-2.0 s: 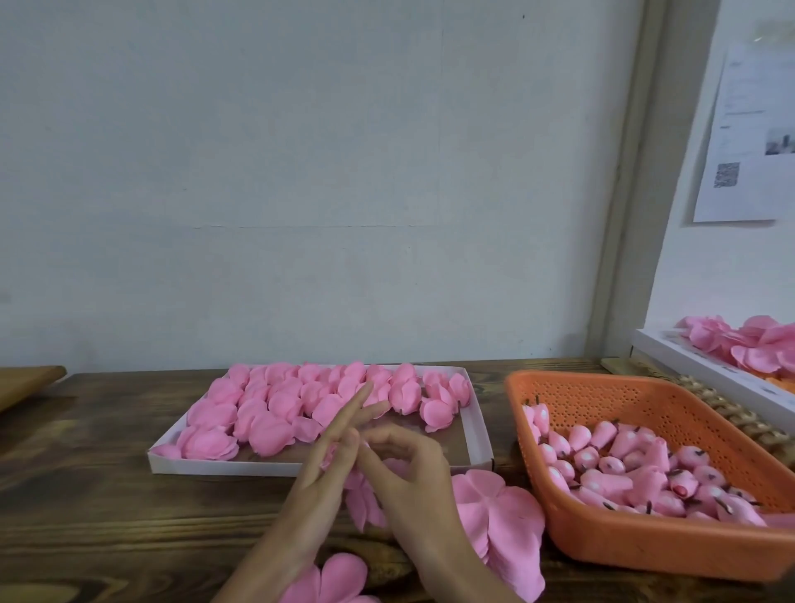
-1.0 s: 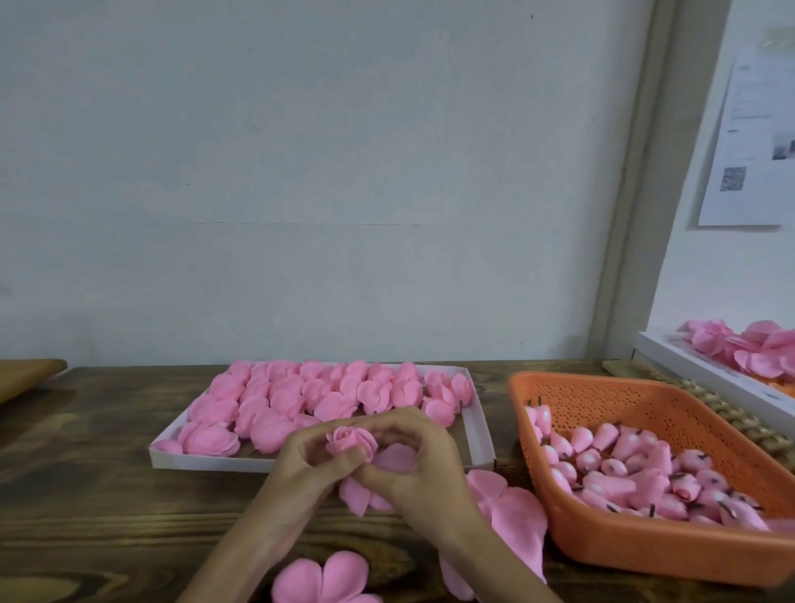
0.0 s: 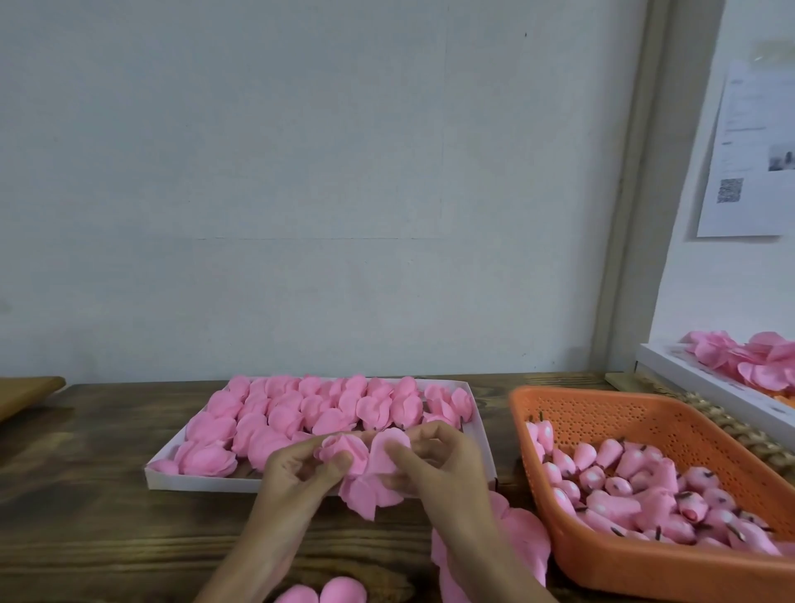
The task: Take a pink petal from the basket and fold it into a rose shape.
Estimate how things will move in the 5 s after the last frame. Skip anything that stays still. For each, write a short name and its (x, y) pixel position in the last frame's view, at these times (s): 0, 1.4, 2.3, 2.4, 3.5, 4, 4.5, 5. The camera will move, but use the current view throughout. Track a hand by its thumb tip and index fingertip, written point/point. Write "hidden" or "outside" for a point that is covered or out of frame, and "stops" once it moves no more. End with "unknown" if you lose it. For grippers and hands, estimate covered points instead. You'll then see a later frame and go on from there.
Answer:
pink foam rose: (355, 463) (372, 446) (356, 470) (357, 470) (351, 475) (369, 445) (387, 436) (368, 461)
left hand: (354, 453)/(363, 447) (358, 458)/(352, 438) (340, 453)/(341, 424) (341, 443)/(345, 424) (342, 440)/(349, 451) (328, 419)/(347, 405) (354, 442)/(351, 441) (345, 445)/(334, 419)
right hand: (388, 444)/(401, 446) (366, 460)/(373, 426) (373, 482)/(364, 448) (377, 482)/(365, 450) (350, 484)/(359, 454) (359, 464)/(377, 418) (380, 450)/(388, 423) (365, 476)/(371, 442)

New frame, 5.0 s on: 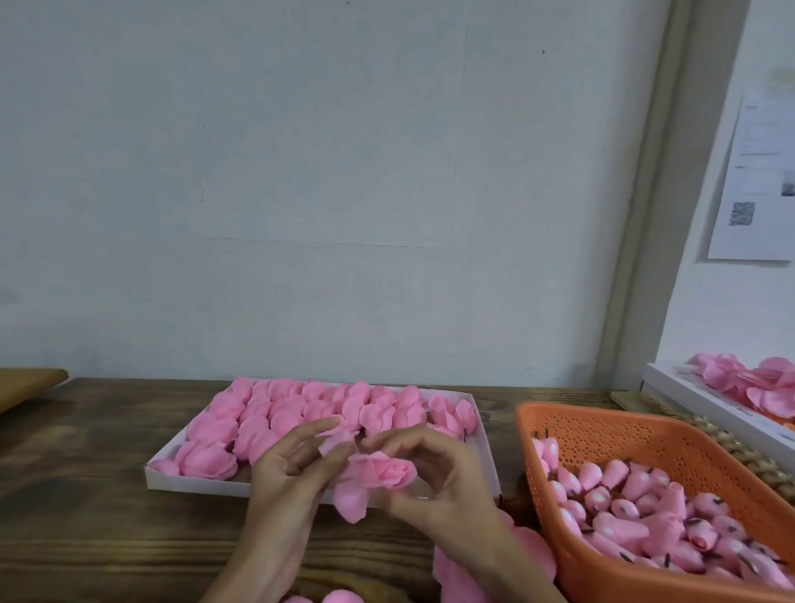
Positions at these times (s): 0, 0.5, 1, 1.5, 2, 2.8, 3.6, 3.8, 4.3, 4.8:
pink foam rose: (374, 472) (372, 480) (375, 474) (383, 470) (411, 439) (392, 450) (392, 458) (391, 461) (379, 476) (354, 508)
left hand: (351, 454)/(340, 427) (348, 453)/(347, 440) (347, 450)/(351, 441) (337, 436)/(353, 425) (377, 471)/(363, 437) (338, 445)/(340, 443) (337, 443)/(343, 444) (339, 444)/(345, 445) (331, 429)/(351, 423) (338, 442)/(370, 455)
right hand: (371, 487)/(378, 453) (370, 490)/(372, 460) (370, 486)/(372, 455) (372, 475)/(385, 455) (405, 443)/(415, 431) (385, 454)/(396, 435) (384, 466)/(399, 448) (380, 467)/(396, 449) (367, 482)/(379, 459) (345, 520)/(350, 498)

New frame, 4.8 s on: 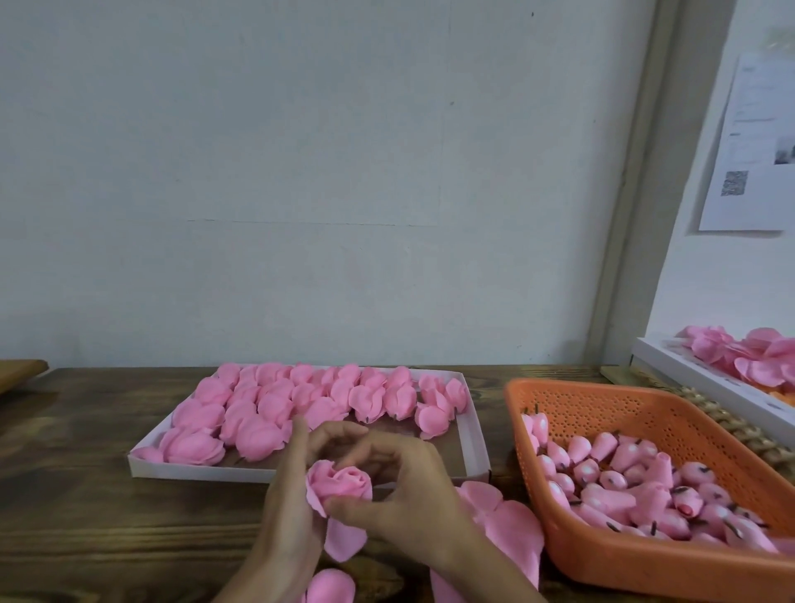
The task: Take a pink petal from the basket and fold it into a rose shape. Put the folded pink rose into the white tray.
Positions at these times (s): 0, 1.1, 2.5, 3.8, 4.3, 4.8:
pink foam rose: (339, 489) (290, 478) (295, 475) (332, 472) (332, 470) (308, 452)
left hand: (323, 424)/(355, 435) (261, 418)/(304, 452) (255, 421)/(309, 459) (374, 504)/(362, 424) (383, 487)/(368, 451) (360, 442)/(345, 438)
right hand: (330, 500)/(334, 479) (311, 491)/(332, 455) (306, 519)/(306, 502) (336, 483)/(331, 442) (343, 472)/(330, 443) (383, 434)/(367, 405)

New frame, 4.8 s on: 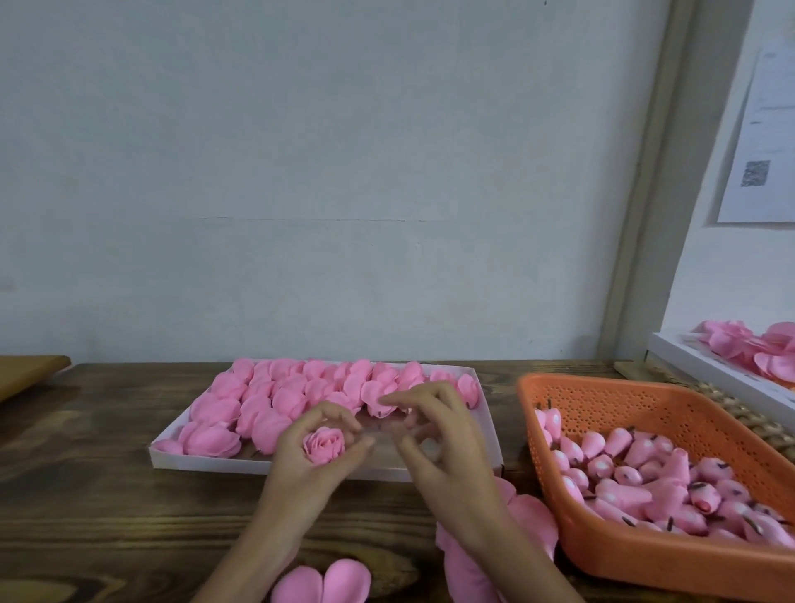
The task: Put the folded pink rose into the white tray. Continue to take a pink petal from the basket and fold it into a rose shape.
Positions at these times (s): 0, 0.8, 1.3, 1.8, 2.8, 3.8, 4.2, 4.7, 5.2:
pink foam rose: (323, 445) hidden hidden (376, 421) (376, 421) hidden hidden hidden hidden
pink five-lobed petal sheet: (323, 586) (323, 586) (323, 586) (330, 591) outside (347, 417) (365, 424) (384, 440) (378, 440)
pink foam bud: hidden hidden hidden hidden hidden (632, 303) (421, 374) (414, 427) (411, 433)
left hand: (374, 436)/(359, 432) (393, 381)/(372, 346) (403, 377)/(381, 364) (318, 579)/(311, 545) (310, 596)/(290, 573) (315, 396)/(338, 395) (365, 415)/(358, 403) (381, 410)/(384, 418) (373, 407)/(377, 416)
right hand: (397, 427)/(381, 399) (427, 406)/(425, 384) (437, 402)/(437, 382) (620, 450)/(625, 434) (674, 465)/(640, 468) (617, 307)/(634, 295) (410, 390)/(417, 373) (408, 441)/(412, 417) (409, 446)/(406, 422)

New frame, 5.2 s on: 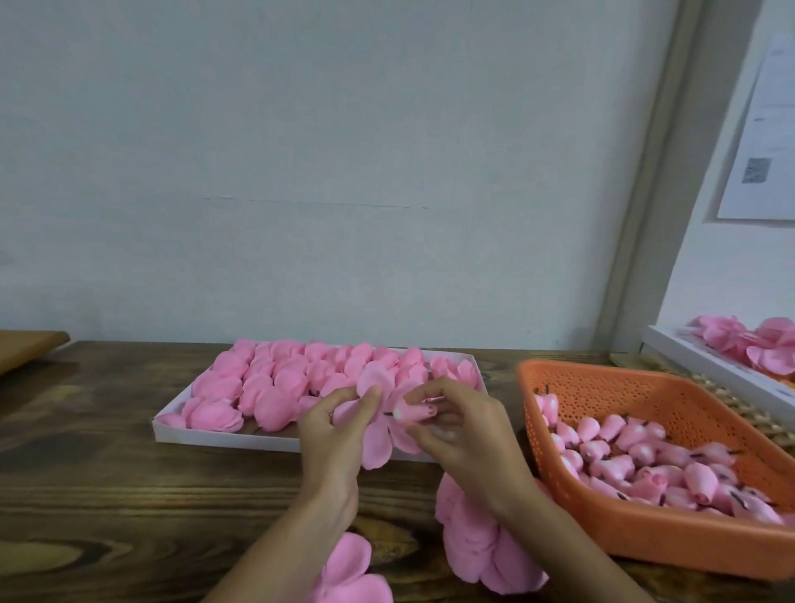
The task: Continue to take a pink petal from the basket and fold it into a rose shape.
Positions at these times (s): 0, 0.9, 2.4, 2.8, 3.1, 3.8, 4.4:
pink five-lobed petal sheet: (383, 415) (390, 426) (420, 431) (416, 431) (421, 418) (411, 440) (420, 430)
pink foam bud: (415, 410) (413, 417) (432, 393) (430, 397) (440, 389) (424, 413) (434, 398)
left hand: (377, 385)/(381, 394) (395, 393)/(403, 405) (434, 407)/(424, 376) (425, 414)/(422, 383) (416, 408)/(401, 370) (409, 402)/(412, 392) (418, 406)/(426, 387)
right hand: (412, 423)/(410, 399) (408, 431)/(413, 408) (421, 402)/(432, 381) (417, 410)/(427, 388) (431, 401)/(439, 382) (412, 428)/(418, 408) (423, 414)/(432, 379)

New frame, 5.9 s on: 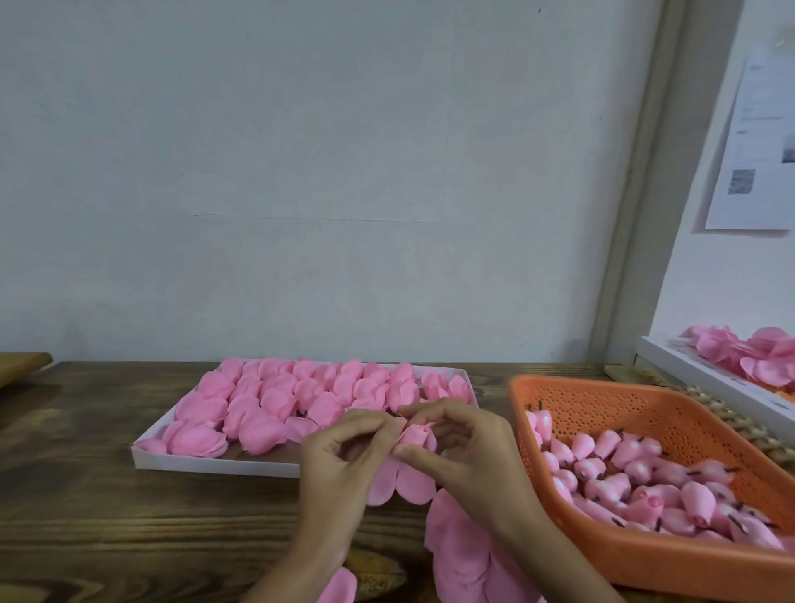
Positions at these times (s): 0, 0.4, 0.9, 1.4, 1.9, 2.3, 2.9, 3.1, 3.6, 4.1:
pink five-lobed petal sheet: (405, 465) (418, 452) (417, 443) (408, 448) (407, 451) (397, 470) (379, 479) (355, 462) (353, 458) (353, 451)
pink foam bud: (417, 435) (428, 426) (438, 417) (428, 428) (420, 438) (404, 453) (366, 454) (354, 454) (349, 449) (353, 446)
left hand: (396, 423)/(403, 418) (402, 426)/(406, 414) (405, 425)/(403, 398) (394, 426)/(392, 416) (398, 421)/(397, 424) (370, 413)/(411, 403) (377, 422)/(405, 436) (339, 408)/(374, 430) (333, 408)/(360, 420) (338, 407)/(373, 414)
right hand: (395, 447)/(409, 430) (406, 434)/(423, 420) (420, 423)/(430, 406) (408, 439)/(418, 421) (399, 450)/(406, 427) (379, 464)/(388, 441) (372, 483)/(367, 450) (362, 482)/(380, 438) (370, 473)/(391, 481) (364, 497)/(357, 473)

